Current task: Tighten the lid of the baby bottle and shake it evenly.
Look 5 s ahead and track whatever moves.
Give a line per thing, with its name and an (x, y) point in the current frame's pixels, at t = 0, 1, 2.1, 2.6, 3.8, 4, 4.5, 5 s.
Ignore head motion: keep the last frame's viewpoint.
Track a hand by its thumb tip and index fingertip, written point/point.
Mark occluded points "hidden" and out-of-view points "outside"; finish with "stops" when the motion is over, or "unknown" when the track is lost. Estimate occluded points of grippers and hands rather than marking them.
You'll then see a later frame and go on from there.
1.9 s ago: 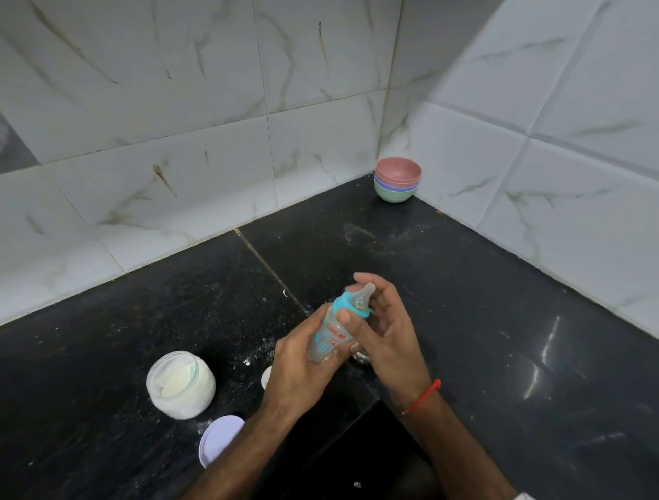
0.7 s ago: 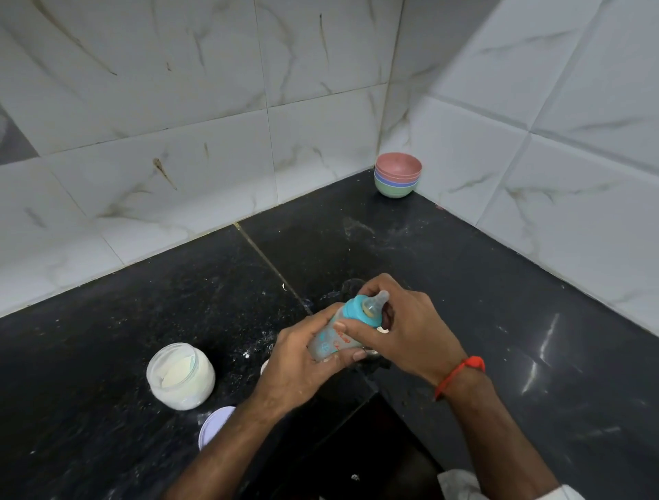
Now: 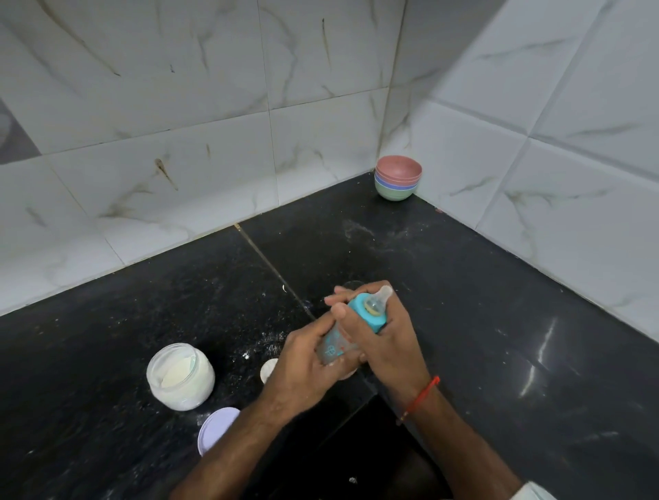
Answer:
baby bottle with blue collar: (352, 327) (359, 333) (345, 310) (325, 298) (357, 312) (349, 307) (351, 309) (376, 285)
left hand: (369, 348)/(364, 306) (368, 335)/(375, 309) (358, 317)/(351, 290) (339, 309)/(332, 283) (364, 335)/(364, 289) (357, 333)/(358, 292) (362, 344)/(326, 273) (282, 321)/(325, 310)
right hand: (334, 313)/(345, 300) (368, 313)/(363, 275) (371, 304)/(371, 256) (374, 296)/(379, 268) (339, 276)/(361, 264) (333, 303)/(363, 251) (337, 318)/(373, 251) (388, 270)/(422, 234)

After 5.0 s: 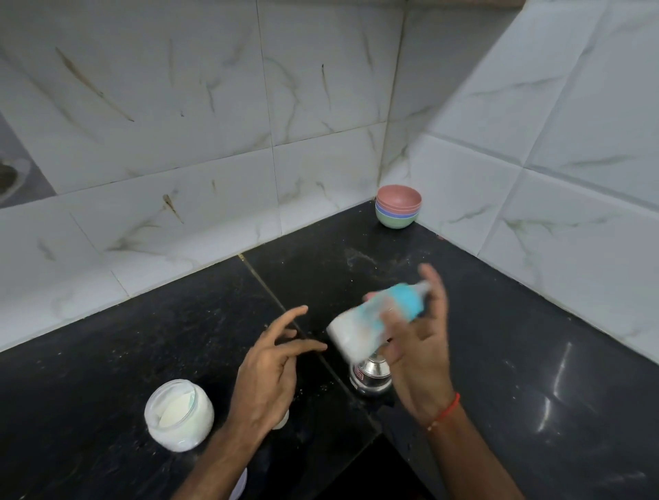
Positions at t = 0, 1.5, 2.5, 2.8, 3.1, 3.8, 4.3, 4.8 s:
baby bottle with blue collar: (375, 321) (359, 374) (437, 292) (366, 335) (338, 362) (426, 297) (392, 315) (362, 352)
left hand: (282, 356)/(325, 345) (321, 353)/(322, 327) (312, 355)/(315, 331) (307, 350)/(312, 326) (300, 352)/(306, 329) (306, 349)/(312, 327) stops
right hand: (386, 306)/(420, 269) (354, 379)/(363, 301) (455, 286)/(452, 274) (366, 328)/(395, 274) (338, 365)/(357, 295) (444, 295)/(438, 283) (408, 301)/(429, 273) (364, 355)/(385, 283)

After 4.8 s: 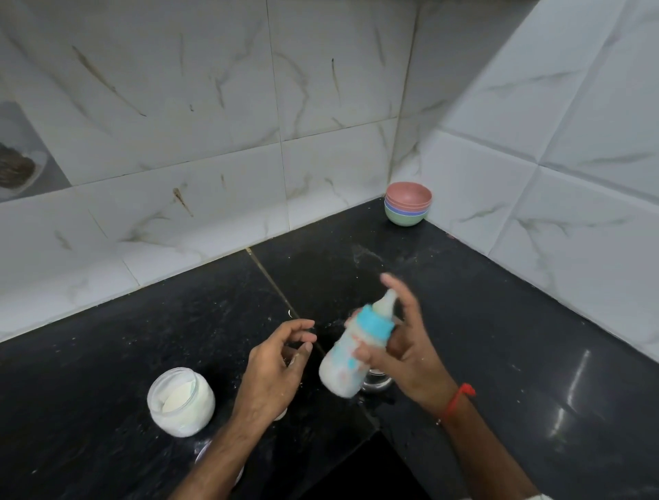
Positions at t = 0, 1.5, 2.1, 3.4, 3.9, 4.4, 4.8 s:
baby bottle with blue collar: (356, 348) (415, 298) (410, 300) (369, 330) (342, 352) (381, 322) (378, 335)
right hand: (359, 351)/(383, 280) (446, 287)/(444, 272) (430, 289)/(438, 266) (372, 321)/(400, 268) (341, 355)/(360, 285) (392, 309)/(418, 271) (387, 322)/(411, 283)

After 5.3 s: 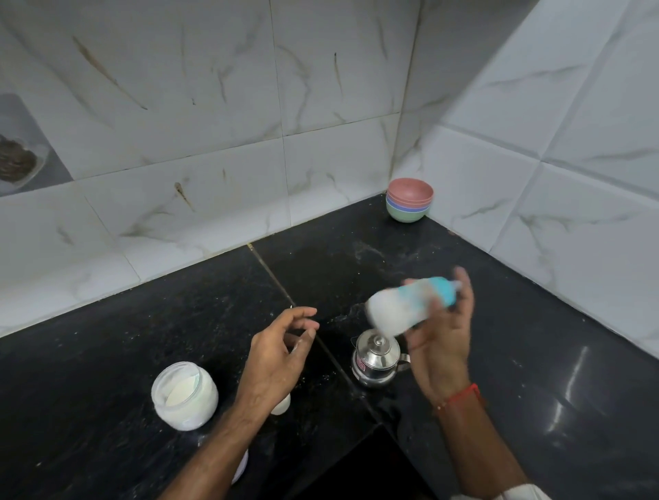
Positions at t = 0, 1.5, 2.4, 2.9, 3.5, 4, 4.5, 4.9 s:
baby bottle with blue collar: (408, 305) (448, 289) (420, 296) (432, 285) (365, 332) (350, 347) (365, 334) (370, 331)
right hand: (423, 296)/(442, 268) (475, 290)/(455, 277) (452, 284)/(449, 273) (463, 277)/(454, 263) (374, 309)/(400, 262) (351, 348)/(372, 282) (371, 327)/(392, 268) (376, 324)/(394, 263)

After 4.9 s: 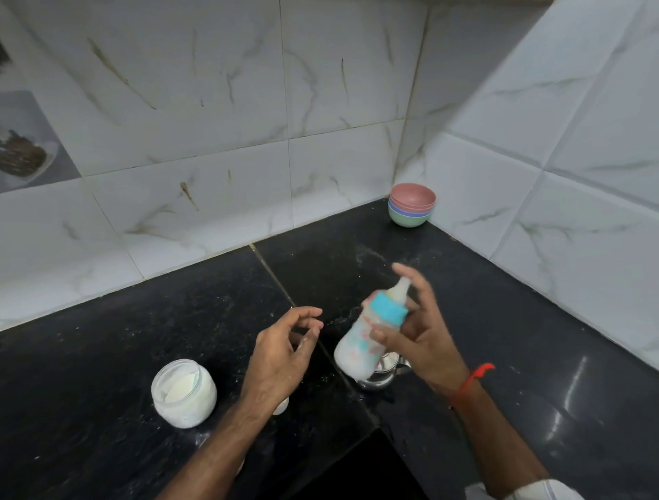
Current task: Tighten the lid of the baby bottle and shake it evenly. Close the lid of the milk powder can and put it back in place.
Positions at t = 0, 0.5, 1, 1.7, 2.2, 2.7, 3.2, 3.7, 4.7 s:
baby bottle with blue collar: (371, 333) (360, 339) (377, 315) (354, 354) (391, 324) (335, 333) (324, 311) stops
round lilac jar lid: (241, 465) (241, 465) (241, 465) (241, 465) (241, 465) (241, 465) (241, 465) (241, 465) (238, 385)
left hand: (317, 328)/(321, 311) (317, 329)/(324, 311) (312, 326)/(318, 309) (310, 331)/(317, 314) (310, 331)/(316, 315) (301, 332)/(307, 314) (251, 340)/(253, 322) (201, 359)/(195, 332) (211, 422)/(178, 368)
right hand: (376, 327)/(395, 267) (361, 333)/(380, 273) (393, 296)/(408, 272) (358, 345)/(375, 286) (413, 308)/(428, 280) (327, 336)/(353, 275) (311, 319)/(318, 295) (284, 315)/(295, 283) (228, 405)/(258, 370)

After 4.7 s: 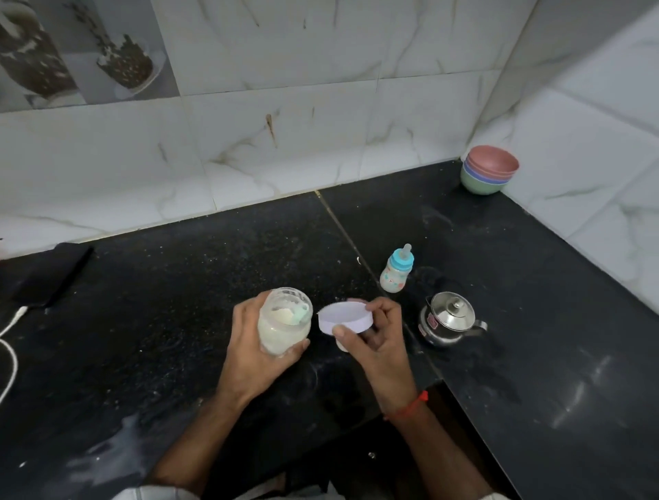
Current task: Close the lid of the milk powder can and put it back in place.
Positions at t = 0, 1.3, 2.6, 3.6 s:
clear milk powder jar: (284, 321) (471, 378) (474, 379) (454, 380)
round lilac jar lid: (345, 318) (474, 351) (473, 347) (469, 356)
left hand: (307, 347)/(276, 295) (498, 423)/(448, 313) (502, 412)/(452, 307) (478, 424)/(456, 324)
right hand: (336, 334)/(360, 308) (522, 394)/(491, 334) (512, 383)/(475, 328) (491, 373)/(481, 336)

